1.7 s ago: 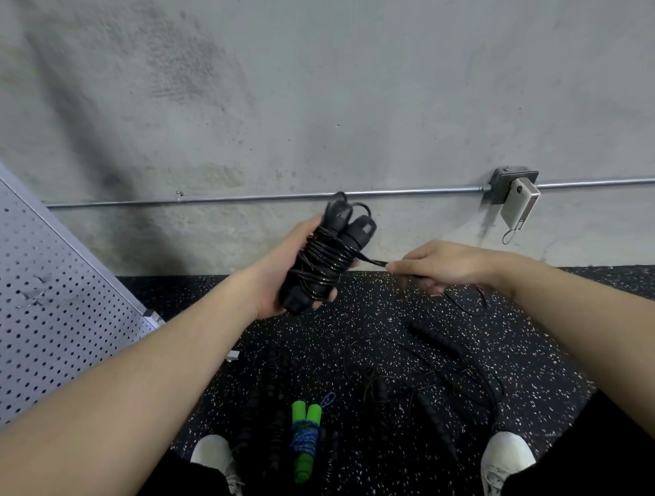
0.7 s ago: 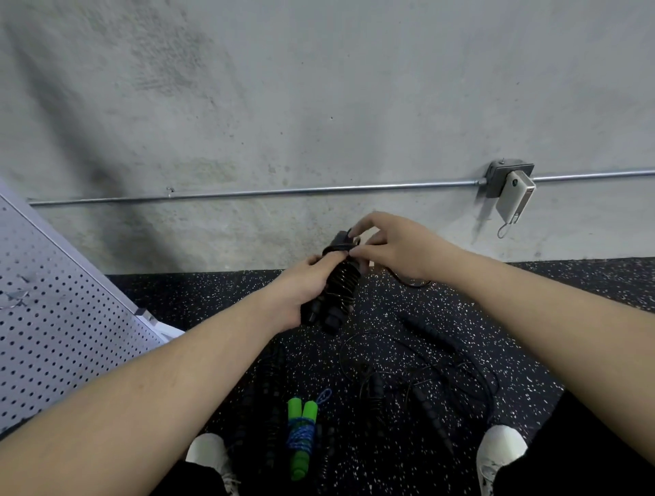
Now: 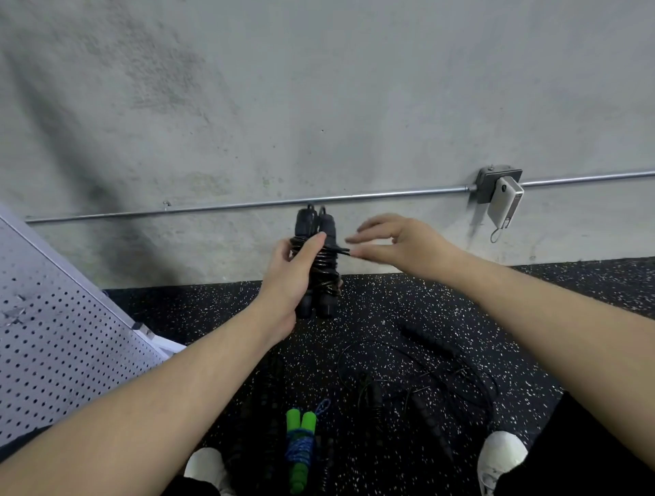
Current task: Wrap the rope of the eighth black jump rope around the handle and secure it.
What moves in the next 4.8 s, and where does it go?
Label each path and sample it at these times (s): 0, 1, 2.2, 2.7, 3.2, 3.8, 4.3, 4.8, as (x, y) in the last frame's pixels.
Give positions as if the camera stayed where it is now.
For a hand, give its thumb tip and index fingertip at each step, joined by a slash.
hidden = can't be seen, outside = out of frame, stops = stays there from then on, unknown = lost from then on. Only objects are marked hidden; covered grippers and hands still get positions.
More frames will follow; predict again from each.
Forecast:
black jump rope with glossy coiled cord: (317, 264) (335, 275) (328, 276) (330, 279) (325, 273) (321, 285) (314, 290) (318, 312)
left hand: (323, 234)/(316, 241) (340, 257)/(335, 247) (319, 242)/(333, 232) (329, 242)/(342, 238) (317, 237)/(333, 246) (326, 244)/(335, 245) (326, 254)/(336, 247) (333, 269)/(340, 274)
right hand: (351, 248)/(344, 238) (352, 234)/(350, 241) (337, 240)/(335, 227) (335, 244)/(332, 231) (328, 233)/(324, 219) (338, 238)/(332, 208) (335, 246)/(324, 240) (320, 246)/(321, 246)

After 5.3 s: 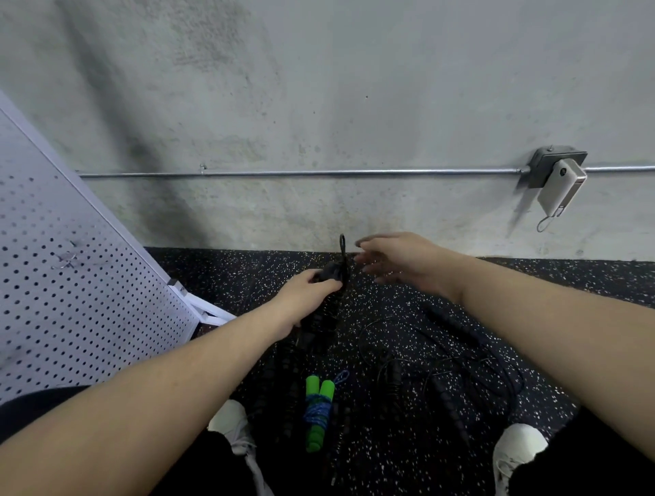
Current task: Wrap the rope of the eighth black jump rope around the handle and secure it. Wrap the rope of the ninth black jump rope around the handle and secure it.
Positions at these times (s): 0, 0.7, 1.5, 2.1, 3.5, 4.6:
black jump rope with glossy coiled cord: (323, 305) (289, 346) stops
black jump rope with ribbed foam handles: (463, 368) (463, 368) (463, 368) (472, 352) (507, 139) (384, 219)
left hand: (344, 281)/(337, 275) (317, 363)/(294, 345) (435, 391)/(431, 391) (461, 384)/(457, 371) (468, 134)/(417, 171) (415, 206)/(404, 210)
right hand: (363, 245)/(354, 246) (358, 326)/(355, 328) (470, 359)/(472, 353) (478, 342)/(483, 335) (551, 126)/(536, 157) (525, 116)/(508, 137)

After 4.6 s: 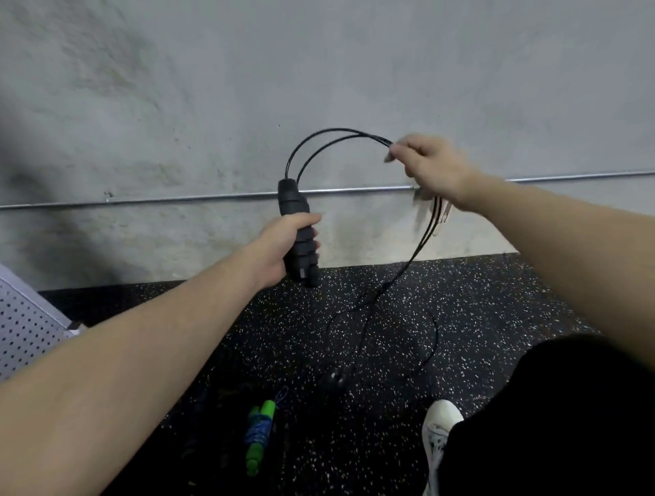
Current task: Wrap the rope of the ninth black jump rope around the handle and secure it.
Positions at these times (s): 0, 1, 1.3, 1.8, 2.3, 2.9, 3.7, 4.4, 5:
black jump rope with ribbed foam handles: (299, 233) (318, 278) (282, 264) (288, 291) (282, 284) (246, 252) (283, 209) (265, 232) (283, 234)
bundled black jump rope: (334, 394) (334, 394) (334, 394) (342, 369) (356, 364) (361, 376) (329, 408) hidden hidden
left hand: (324, 220)/(316, 224) (336, 274)/(333, 276) (296, 256)/(291, 259) (302, 283)/(299, 285) (296, 276)/(286, 272) (259, 242)/(255, 246) (299, 197)/(302, 200) (286, 222)/(277, 219) (305, 226)/(294, 195)
right hand: (395, 146)/(387, 161) (369, 206)/(358, 208) (365, 316)/(362, 320) (332, 376)/(346, 387) (355, 389)/(366, 371) (354, 396)/(366, 368) (334, 237)/(338, 248) (412, 190)/(404, 204) (407, 205)/(407, 210)

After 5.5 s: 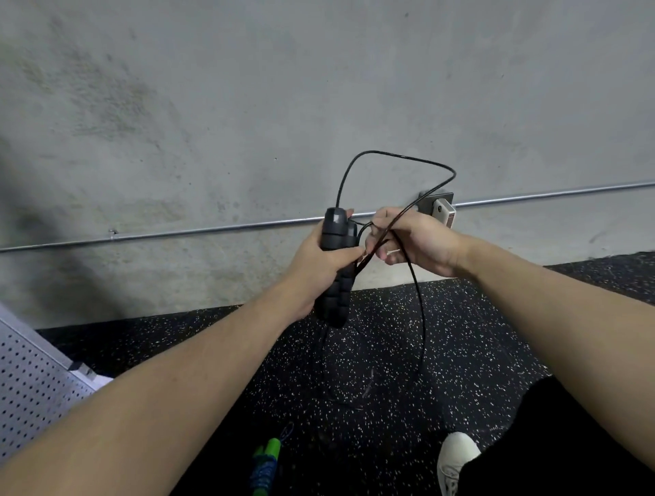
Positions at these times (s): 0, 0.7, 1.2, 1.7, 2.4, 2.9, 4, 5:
black jump rope with ribbed foam handles: (337, 266) (266, 246) (293, 254) (270, 245) (206, 265) (259, 251) (261, 257) (271, 264)
left hand: (363, 250)/(355, 214) (271, 223)/(254, 206) (304, 231)/(292, 220) (278, 221)/(277, 224) (211, 256)/(195, 243) (282, 235)/(269, 200) (276, 236)/(284, 233) (286, 238)/(278, 234)
right hand: (373, 224)/(376, 232) (453, 208)/(448, 208) (418, 230)/(421, 217) (342, 286)/(336, 277) (478, 246)/(471, 238) (385, 243)/(385, 245) (416, 173)/(403, 179) (407, 202)/(398, 209)

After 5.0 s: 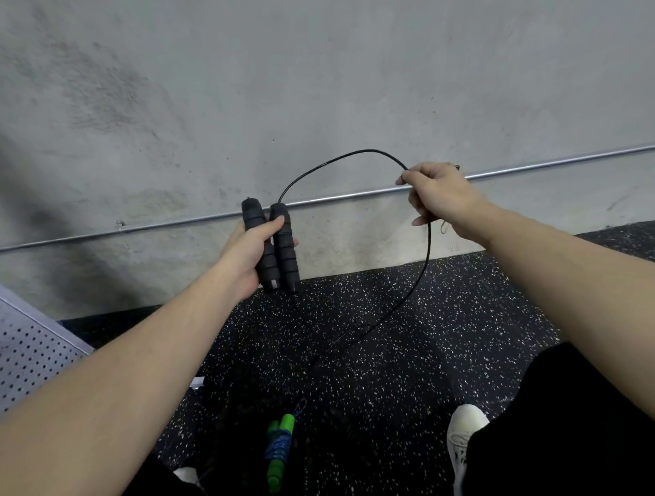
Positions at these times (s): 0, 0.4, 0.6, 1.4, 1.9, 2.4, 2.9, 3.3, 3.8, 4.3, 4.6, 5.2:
black jump rope with ribbed foam handles: (271, 246) (311, 254) (325, 259) (280, 262) (248, 292) (238, 307) (240, 306) (255, 300) (309, 322) (313, 307) (301, 294) (335, 287)
left hand: (284, 220)/(278, 217) (328, 232)/(320, 219) (342, 234)/(338, 220) (304, 243)/(297, 233) (260, 264)/(257, 265) (251, 280)/(248, 278) (251, 281)/(248, 278) (265, 268)/(266, 266) (335, 298)/(321, 298) (322, 294)/(313, 286) (312, 281)/(305, 272) (320, 270)/(317, 270)
right hand: (406, 176)/(397, 184) (363, 184)/(368, 183) (334, 201)/(339, 215) (388, 238)/(391, 245) (390, 339)/(396, 351) (352, 373)/(355, 365) (313, 403)/(318, 400) (339, 335)/(342, 337) (343, 315)/(343, 308) (365, 281)/(358, 283) (376, 271)/(370, 273) (368, 282)/(352, 284)

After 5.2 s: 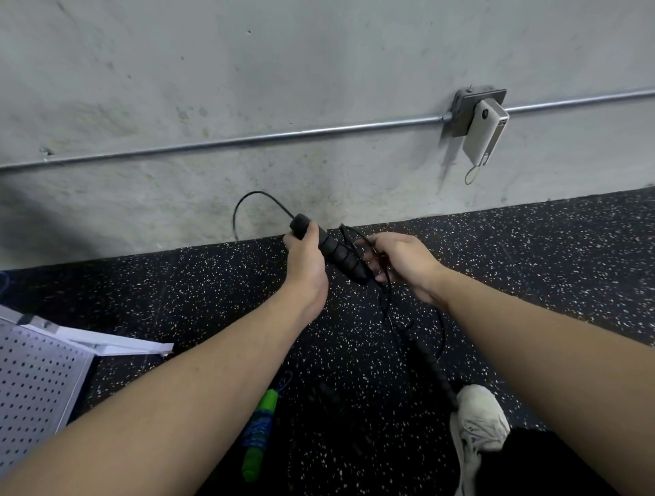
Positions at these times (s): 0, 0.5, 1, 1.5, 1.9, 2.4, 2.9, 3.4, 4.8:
black jump rope with ribbed foam handles: (332, 250) (328, 244) (358, 257) (410, 225) (457, 217) (375, 277) (326, 295) (345, 290) (211, 137)
left hand: (313, 226)/(308, 226) (307, 228)/(301, 232) (364, 264)/(353, 272) (251, 250)/(261, 260) (248, 280)/(235, 257) (377, 266)/(375, 273) (333, 286)/(327, 284) (360, 275)/(353, 279) (267, 111)/(254, 142)
right hand: (376, 245)/(355, 247) (344, 257)/(341, 241) (370, 273)/(368, 269) (419, 244)/(410, 230) (460, 230)/(453, 227) (377, 289)/(376, 285) (397, 371)/(412, 361) (416, 297)/(416, 294) (295, 158)/(295, 187)

